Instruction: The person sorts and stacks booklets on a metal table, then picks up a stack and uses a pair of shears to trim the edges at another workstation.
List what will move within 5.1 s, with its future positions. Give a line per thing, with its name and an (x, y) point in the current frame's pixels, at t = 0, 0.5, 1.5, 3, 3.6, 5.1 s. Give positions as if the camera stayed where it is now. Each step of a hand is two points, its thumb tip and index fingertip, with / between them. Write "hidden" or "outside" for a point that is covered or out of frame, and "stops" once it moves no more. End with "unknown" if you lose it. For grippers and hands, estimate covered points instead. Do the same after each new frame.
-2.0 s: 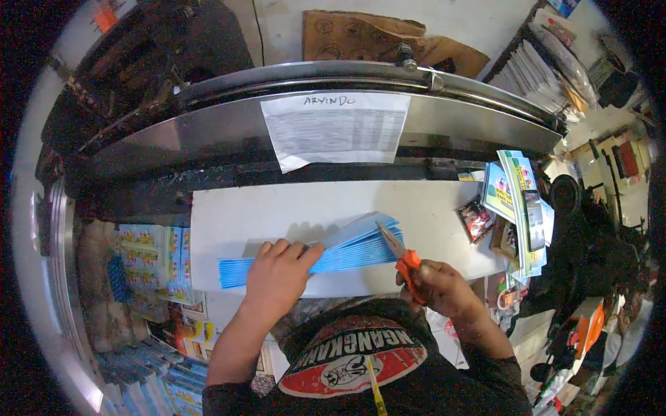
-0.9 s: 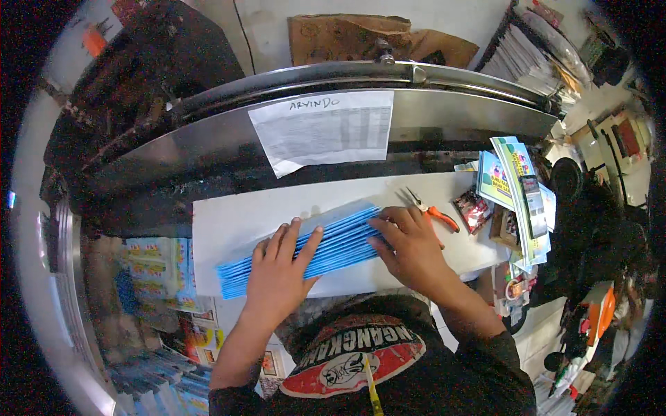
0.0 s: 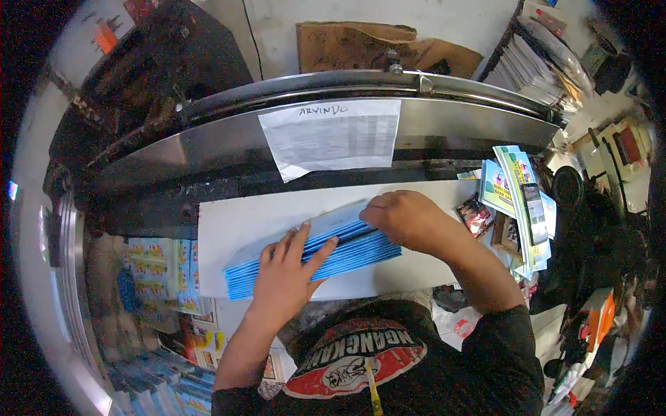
orange-handled pliers: (449, 222) (449, 222) (431, 222) (404, 233) (438, 226) (437, 228)
right hand: (381, 225)/(377, 220) (369, 229)/(370, 225) (426, 251)/(441, 224) (408, 255)/(413, 240) (434, 244)/(445, 238) (365, 250)/(368, 221)

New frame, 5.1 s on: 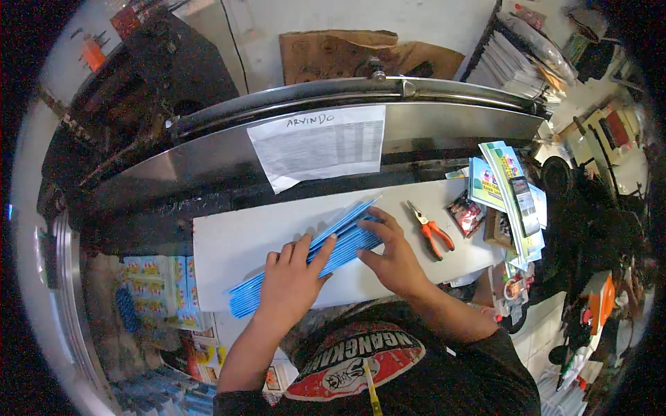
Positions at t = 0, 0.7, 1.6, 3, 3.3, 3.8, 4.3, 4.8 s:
orange-handled pliers: (428, 228) (428, 228) (409, 240) (424, 227) stops
left hand: (324, 276)/(331, 239) (329, 281)/(312, 235) (322, 272)/(303, 247) (330, 277)/(309, 242) (327, 278)/(306, 241) (321, 272)/(301, 234) (320, 271)/(300, 234) (313, 270)/(298, 240)
right hand: (359, 255)/(361, 226) (361, 257)/(368, 220) (411, 265)/(418, 248) (415, 244)/(427, 222) (363, 253)/(372, 220) (360, 258)/(369, 224) (357, 260)/(368, 232) (353, 249)/(355, 237)

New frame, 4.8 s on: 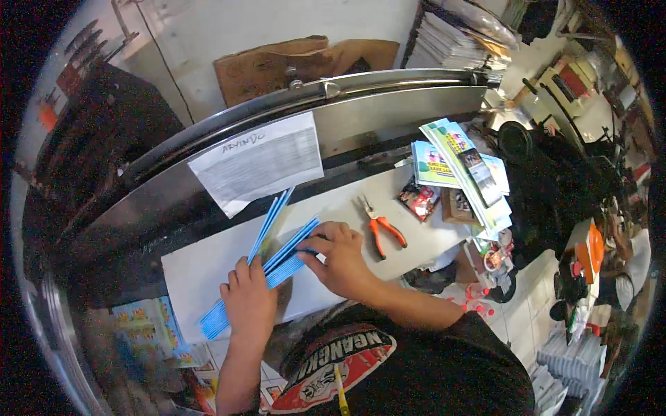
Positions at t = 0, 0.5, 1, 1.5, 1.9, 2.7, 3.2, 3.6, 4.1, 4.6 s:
orange-handled pliers: (377, 223) (377, 223) (377, 223) (379, 220) (396, 209) (381, 215) (353, 226) stops
left hand: (275, 286)/(254, 260) (279, 287)/(259, 270) (278, 288)/(259, 275) (287, 288)/(259, 262) stops
right hand: (305, 258)/(304, 246) (330, 230)/(332, 222) (324, 237)/(321, 226) (378, 243)/(391, 218) (405, 236)/(400, 218) (376, 237)/(388, 220) (309, 255)/(312, 229) (306, 252)/(310, 226) (306, 254)/(311, 230) (317, 248)/(311, 219)

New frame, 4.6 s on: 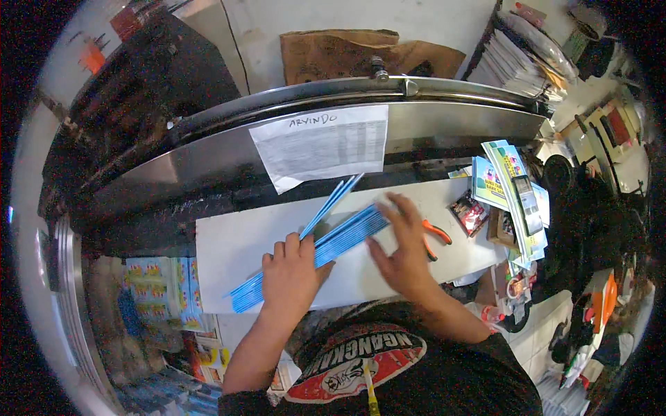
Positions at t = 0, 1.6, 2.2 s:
stack of blue booklets: (309, 255) (279, 261) (276, 245)
left hand: (324, 266)/(307, 240) (234, 316)/(204, 272) (232, 305)/(206, 284)
right hand: (372, 241)/(374, 211) (343, 250)/(340, 204) (357, 240)/(364, 191)

